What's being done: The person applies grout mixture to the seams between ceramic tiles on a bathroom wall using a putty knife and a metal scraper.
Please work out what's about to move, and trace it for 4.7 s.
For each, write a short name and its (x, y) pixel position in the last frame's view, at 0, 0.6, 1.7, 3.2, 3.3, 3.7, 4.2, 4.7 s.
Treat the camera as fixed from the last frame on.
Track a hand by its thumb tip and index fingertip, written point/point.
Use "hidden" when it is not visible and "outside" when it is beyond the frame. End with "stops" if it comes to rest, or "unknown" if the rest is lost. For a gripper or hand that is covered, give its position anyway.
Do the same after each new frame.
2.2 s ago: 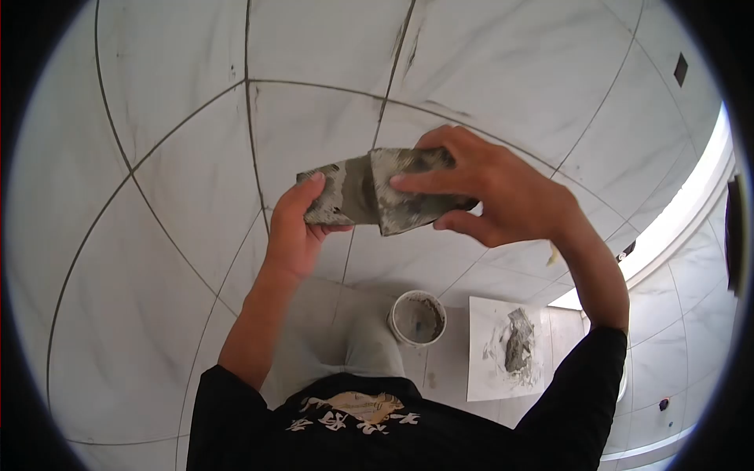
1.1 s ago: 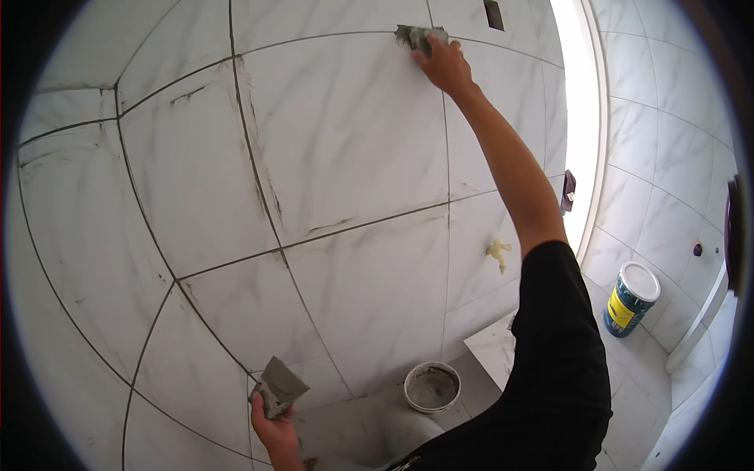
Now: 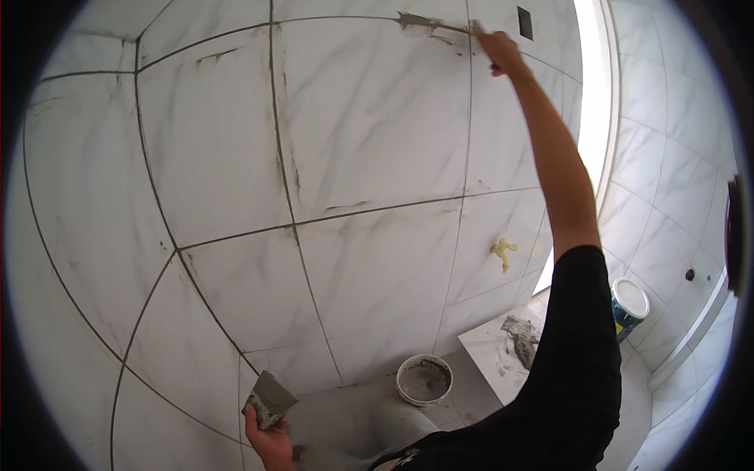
grout-loaded metal scraper: (270, 399) (279, 408) (289, 400) (284, 408) (286, 407) (301, 396) (296, 402) (306, 394)
grout-smeared putty knife: (478, 31) hidden (388, 12) (274, 33) (268, 26) (364, 27) (311, 61) (350, 25)
left hand: (246, 407)/(254, 398) (254, 415)/(262, 406) (264, 407)/(272, 398) (260, 418)/(267, 407) (261, 416)/(269, 406) (277, 405)/(285, 395) (271, 412)/(281, 401) (281, 401)/(289, 392)
right hand: (464, 30)/(475, 44) (297, 18)/(317, 22) (373, 36)/(398, 23) (270, 58)/(282, 35) (275, 38)/(280, 16) (382, 30)/(363, 19) (312, 65)/(322, 34) (372, 25)/(352, 18)

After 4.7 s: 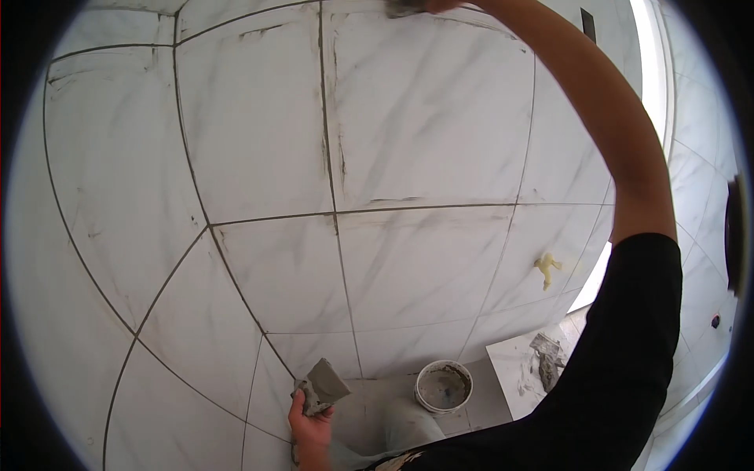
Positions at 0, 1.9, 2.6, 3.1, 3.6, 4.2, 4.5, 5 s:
grout-loaded metal scraper: (322, 387) (345, 371) (346, 372) (345, 371) (327, 386) (336, 378) (342, 376) (346, 380)
grout-smeared putty knife: (408, 7) hidden (536, 41) (551, 66) (541, 52) (543, 83) (563, 62) (547, 144)
left hand: (295, 391)/(304, 383) (320, 373)/(328, 367) (321, 373)/(329, 367) (319, 371)/(327, 367) (302, 388)/(310, 382) (311, 379)/(319, 374) (315, 378)/(323, 373) (321, 379)/(328, 375)
right hand: (432, 8)/outside (567, 55)/(549, 38) (542, 39)/(543, 32) (538, 78)/(558, 69) (538, 53)/(535, 44) (557, 105)/(543, 78) (569, 77)/(561, 50) (557, 154)/(546, 127)

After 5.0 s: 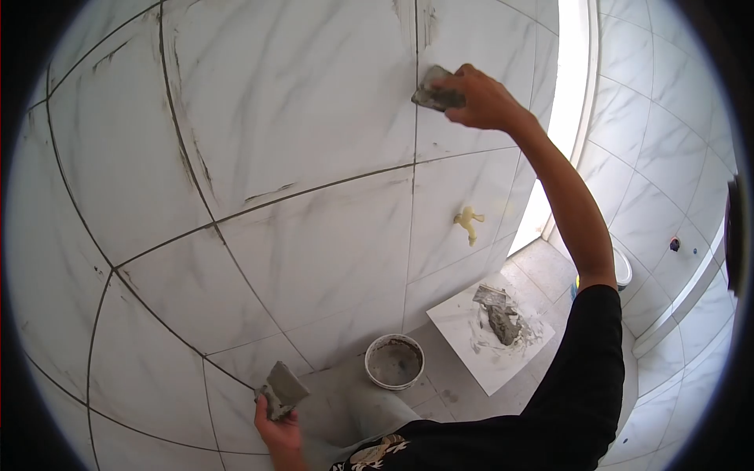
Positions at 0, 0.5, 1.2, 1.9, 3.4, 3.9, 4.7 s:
grout-smeared putty knife: (438, 91) (435, 63) (428, 45) (427, 34) (430, 122) (435, 139) (443, 164)
right hand: (452, 100)/(435, 72) (450, 81)/(439, 54) (442, 65)/(432, 36) (426, 46)/(430, 35) (446, 144)/(427, 123) (442, 92)/(446, 58) (455, 180)/(441, 152)

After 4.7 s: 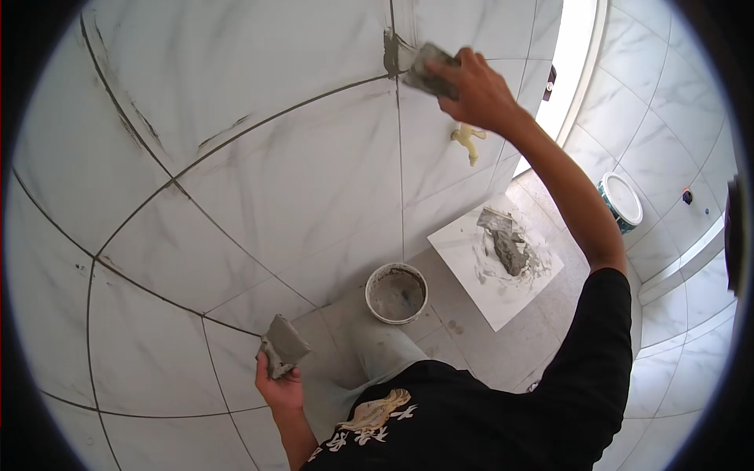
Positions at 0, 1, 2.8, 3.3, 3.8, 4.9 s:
grout-smeared putty knife: (432, 72) outside hidden hidden hidden hidden
right hand: (449, 90)/(428, 58) outside unknown

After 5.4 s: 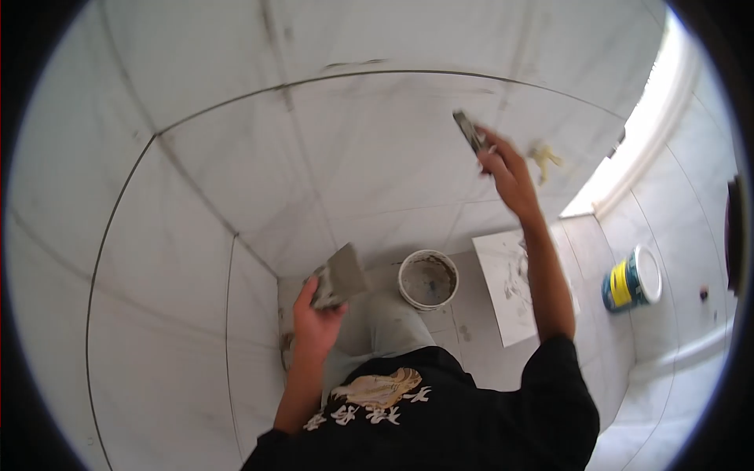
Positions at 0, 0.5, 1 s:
grout-loaded metal scraper: (338, 278) (306, 287) (289, 336)
grout-smeared putty knife: (470, 133) (357, 246) (175, 425)
left hand: (311, 277)/(322, 271) (277, 297)/(290, 285) (270, 347)/(278, 336)
right hand: (477, 160)/(473, 135) (377, 269)/(358, 241) (268, 467)/(249, 455)

